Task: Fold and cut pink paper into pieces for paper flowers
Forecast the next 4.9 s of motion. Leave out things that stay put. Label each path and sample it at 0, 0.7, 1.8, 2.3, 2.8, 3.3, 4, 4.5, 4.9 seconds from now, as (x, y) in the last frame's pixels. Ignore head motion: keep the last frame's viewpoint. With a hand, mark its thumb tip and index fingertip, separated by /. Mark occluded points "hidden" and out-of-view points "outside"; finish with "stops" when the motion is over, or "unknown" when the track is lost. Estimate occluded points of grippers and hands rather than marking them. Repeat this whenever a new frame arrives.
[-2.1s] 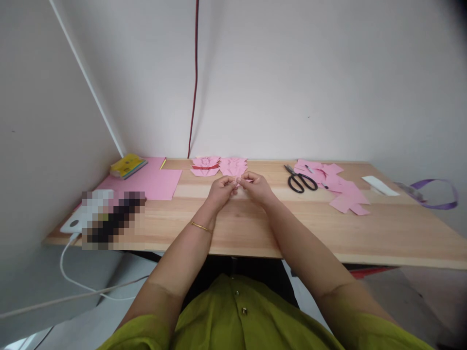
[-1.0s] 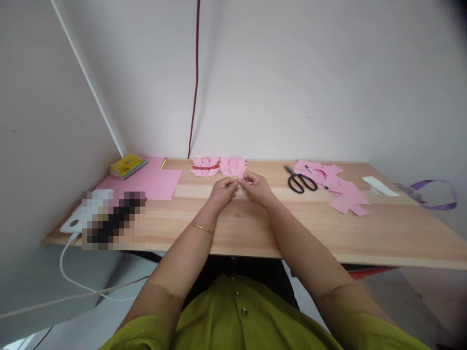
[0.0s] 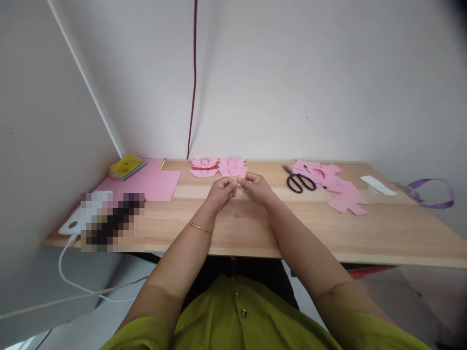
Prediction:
right hand: (238, 180)/(245, 186) (240, 178)/(246, 185) (237, 180)/(240, 183) (238, 182)/(239, 174) (240, 178)/(245, 180) (238, 181)/(241, 182) (239, 181)/(242, 184) (238, 183)/(238, 183) (238, 183)/(238, 181)

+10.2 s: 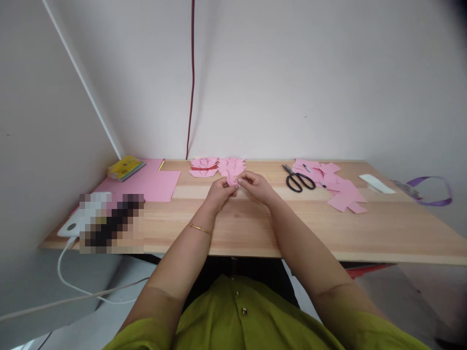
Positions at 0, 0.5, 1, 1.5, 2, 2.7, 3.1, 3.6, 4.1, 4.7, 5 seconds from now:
left hand: (240, 187)/(238, 184) (240, 187)/(239, 185) (239, 185)/(237, 182) (235, 184)/(232, 185) (235, 183)/(231, 184) (232, 181)/(229, 181) (234, 181)/(230, 182) stops
right hand: (239, 180)/(240, 184) (240, 178)/(245, 185) (240, 181)/(242, 185) (239, 184)/(240, 187) (237, 183)/(238, 185) (238, 191)/(235, 181) (235, 186)/(236, 184) (237, 182)/(241, 183) stops

